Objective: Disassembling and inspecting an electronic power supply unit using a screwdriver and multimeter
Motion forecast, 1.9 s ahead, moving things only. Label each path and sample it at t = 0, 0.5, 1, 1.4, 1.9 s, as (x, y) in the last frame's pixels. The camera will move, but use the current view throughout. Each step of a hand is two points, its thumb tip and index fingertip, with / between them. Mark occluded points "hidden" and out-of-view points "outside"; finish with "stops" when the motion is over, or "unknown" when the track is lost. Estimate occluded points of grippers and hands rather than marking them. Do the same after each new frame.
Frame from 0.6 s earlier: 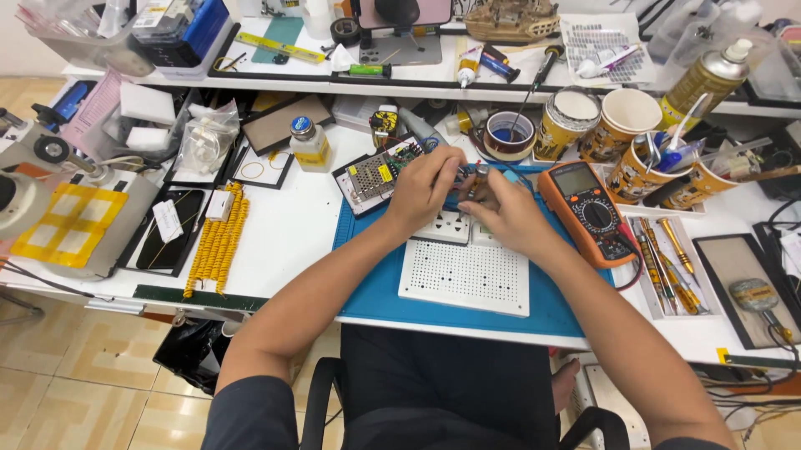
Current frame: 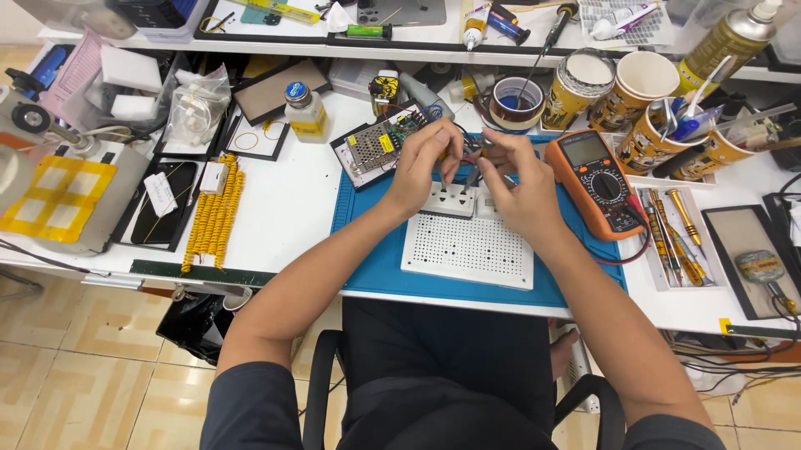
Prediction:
left hand: (445, 131)/(465, 155) (449, 120)/(469, 134) (457, 127)/(474, 128) (452, 128)/(473, 118) (444, 123)/(465, 126)
right hand: (485, 161)/(487, 131) (475, 168)/(478, 136) (477, 165)/(480, 140) (470, 175)/(479, 125) (466, 178)/(472, 136)

